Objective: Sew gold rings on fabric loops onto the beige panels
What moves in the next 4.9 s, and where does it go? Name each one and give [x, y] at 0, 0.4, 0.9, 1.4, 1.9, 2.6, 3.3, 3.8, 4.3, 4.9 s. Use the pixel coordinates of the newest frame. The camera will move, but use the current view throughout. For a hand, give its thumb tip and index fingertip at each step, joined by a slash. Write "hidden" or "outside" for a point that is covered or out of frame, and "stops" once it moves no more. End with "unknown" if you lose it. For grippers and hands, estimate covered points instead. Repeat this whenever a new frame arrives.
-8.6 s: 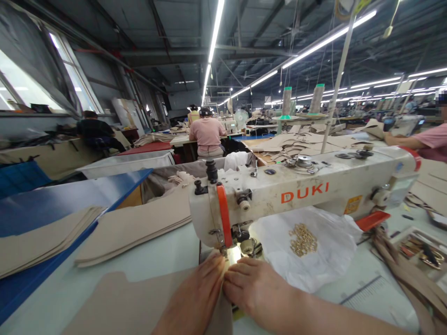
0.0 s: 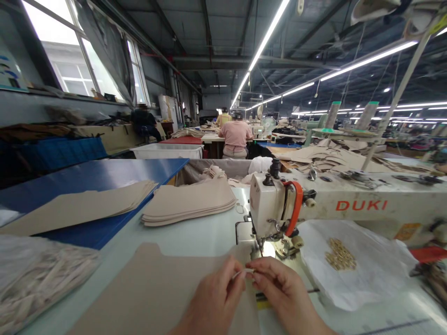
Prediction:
beige panel: [168, 298] [168, 298] [168, 298] [168, 298] [168, 298] [168, 298] [168, 298] [180, 311] [189, 334] [200, 323]
small gold ring: [250, 271] [248, 269] [248, 278] [249, 276] [247, 281] [248, 273] [246, 279] [246, 272] hidden hidden
beige fabric loop: [242, 273] [242, 274] [243, 276] [243, 278] [245, 285] [252, 274] [250, 279] [252, 273] [252, 271] [254, 269]
left hand: [240, 274]/[242, 286] [242, 275]/[242, 289] [245, 276]/[246, 277] [251, 278]/[246, 277] [239, 286]/[241, 286] [250, 280]/[240, 278] [242, 281]/[244, 282] [237, 281]/[243, 270] [246, 279]/[251, 284] [247, 276]/[252, 287]
right hand: [251, 275]/[246, 272] [254, 276]/[245, 257] [244, 279]/[249, 279] [249, 276]/[250, 277] [248, 300]/[251, 289] [254, 278]/[258, 286] [255, 280]/[254, 292] [260, 275]/[259, 280] [252, 277]/[255, 279] [261, 272]/[257, 278]

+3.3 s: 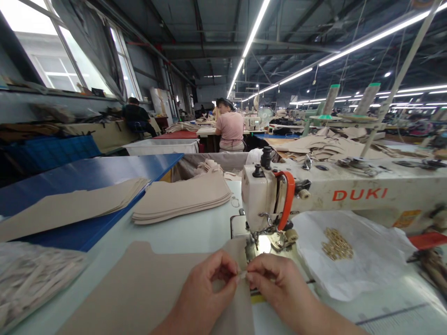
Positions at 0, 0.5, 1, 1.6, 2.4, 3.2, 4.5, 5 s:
beige panel: [159, 293] [157, 306] [157, 321] [163, 320] [165, 309] [169, 304] [182, 291] [191, 277]
beige fabric loop: [243, 275] [246, 268] [245, 266] [248, 264] hidden hidden hidden hidden
left hand: [235, 278]/[237, 279] [231, 277]/[237, 265] [239, 275]/[245, 280] [240, 272]/[245, 283] [243, 269]/[249, 281] [250, 267]/[254, 277] [255, 257]/[264, 258] [256, 247]/[263, 248]
right hand: [248, 276]/[247, 288] [254, 270]/[253, 276] [246, 271]/[249, 275] [256, 266]/[251, 273] [253, 313]/[254, 311] [252, 315]/[256, 317] [260, 279]/[261, 274] [262, 265]/[260, 261]

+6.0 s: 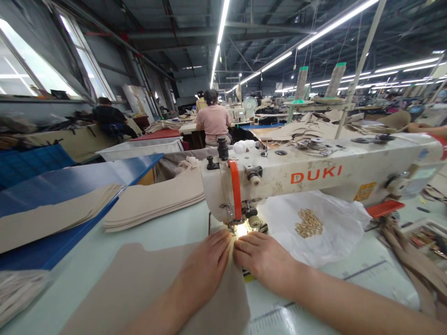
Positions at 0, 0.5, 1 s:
beige panel: [159, 287] [161, 283] [165, 276]
right hand: [237, 266]/[239, 262] [236, 260]/[238, 259] [236, 256]/[239, 254]

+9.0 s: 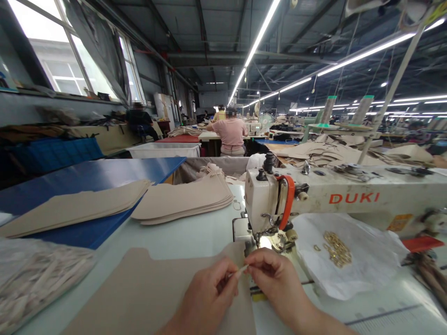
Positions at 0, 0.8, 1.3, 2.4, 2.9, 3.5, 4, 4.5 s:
beige panel: [162, 298] [162, 298] [162, 298] [162, 298] [162, 298] [164, 296] [160, 310] [166, 318]
small gold ring: [246, 267] [244, 273] [244, 277] [243, 276] [238, 273] [242, 272] [240, 269] hidden
beige fabric loop: [241, 271] [238, 272] [238, 280] [244, 279] [244, 275] [248, 272] [247, 269] [251, 265]
left hand: [238, 274]/[237, 290] [238, 258]/[238, 269] [246, 278]/[239, 277] [240, 283]/[237, 277] [236, 279]/[235, 282] [231, 269]/[235, 256] [235, 285]/[239, 268] [246, 270]/[252, 279]
right hand: [247, 268]/[245, 267] [246, 274]/[245, 273] [242, 278]/[246, 277] [251, 283]/[251, 289] [249, 281]/[246, 285] [257, 279]/[255, 280] [252, 271]/[252, 277] unknown

